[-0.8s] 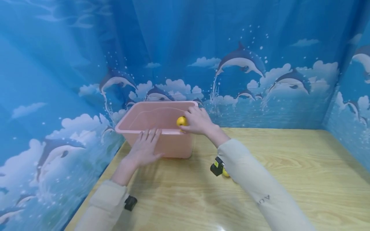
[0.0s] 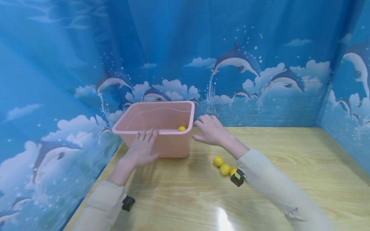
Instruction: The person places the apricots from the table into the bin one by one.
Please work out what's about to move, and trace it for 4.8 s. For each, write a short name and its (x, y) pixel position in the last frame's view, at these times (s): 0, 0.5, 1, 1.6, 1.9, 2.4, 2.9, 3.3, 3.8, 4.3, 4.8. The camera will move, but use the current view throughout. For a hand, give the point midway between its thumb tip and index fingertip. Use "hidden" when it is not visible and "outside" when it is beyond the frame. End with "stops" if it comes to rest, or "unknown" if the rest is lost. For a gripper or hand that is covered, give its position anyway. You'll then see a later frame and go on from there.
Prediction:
yellow apricot: (218, 161) (218, 161) (218, 161) (218, 161) (217, 161) (216, 162) (215, 155) (211, 146) (203, 137) (197, 129) (190, 124)
right hand: (193, 131) (208, 142) (215, 154) (217, 161) (217, 163) (216, 163) (215, 156) (210, 149) (202, 138) (196, 130) (189, 126)

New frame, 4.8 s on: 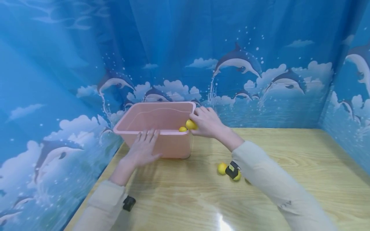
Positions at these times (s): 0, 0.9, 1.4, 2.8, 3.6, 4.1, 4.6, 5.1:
yellow apricot: (191, 124) (180, 127) hidden hidden hidden hidden hidden hidden
yellow apricot: (223, 168) (223, 168) (223, 168) (223, 168) (222, 170) (221, 169) (220, 167) (216, 153)
right hand: (190, 126) (178, 125) (183, 126) (214, 155) (222, 169) (221, 170) (220, 168) (216, 153)

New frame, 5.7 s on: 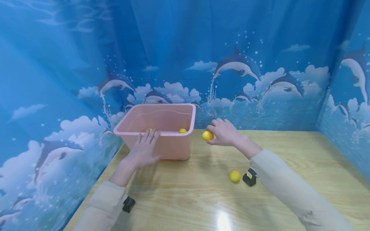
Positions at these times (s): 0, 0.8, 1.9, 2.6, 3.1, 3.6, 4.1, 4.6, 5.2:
yellow apricot: (208, 135) (190, 123) hidden hidden hidden hidden hidden hidden hidden
yellow apricot: (235, 176) (235, 176) (235, 176) (235, 176) (235, 176) (235, 176) (235, 175) (235, 175) (232, 167)
right hand: (207, 138) (190, 125) (186, 126) (210, 140) (225, 150) (232, 163) (234, 175) (234, 178) (230, 169)

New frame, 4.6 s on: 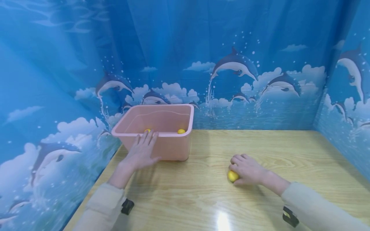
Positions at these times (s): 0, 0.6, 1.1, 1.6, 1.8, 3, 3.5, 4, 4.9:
yellow apricot: (234, 175) (230, 167) (225, 152) (218, 141) (214, 137) (179, 124) hidden hidden hidden
right hand: (232, 178) (228, 169) (223, 156) (216, 144) (211, 140) (176, 123) (186, 123) (205, 136) (242, 167)

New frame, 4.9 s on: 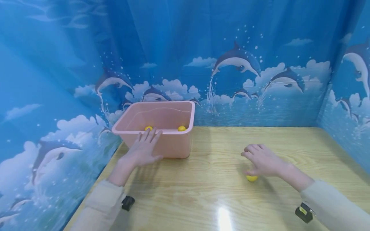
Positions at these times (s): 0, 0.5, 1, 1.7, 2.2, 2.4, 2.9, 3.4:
yellow apricot: (251, 176) (250, 173) (248, 173) (240, 161) (226, 146) (220, 141) (201, 126) (180, 121)
right hand: (243, 165) (250, 173) (247, 175) (239, 164) (225, 150) (218, 144) (199, 130) (179, 123)

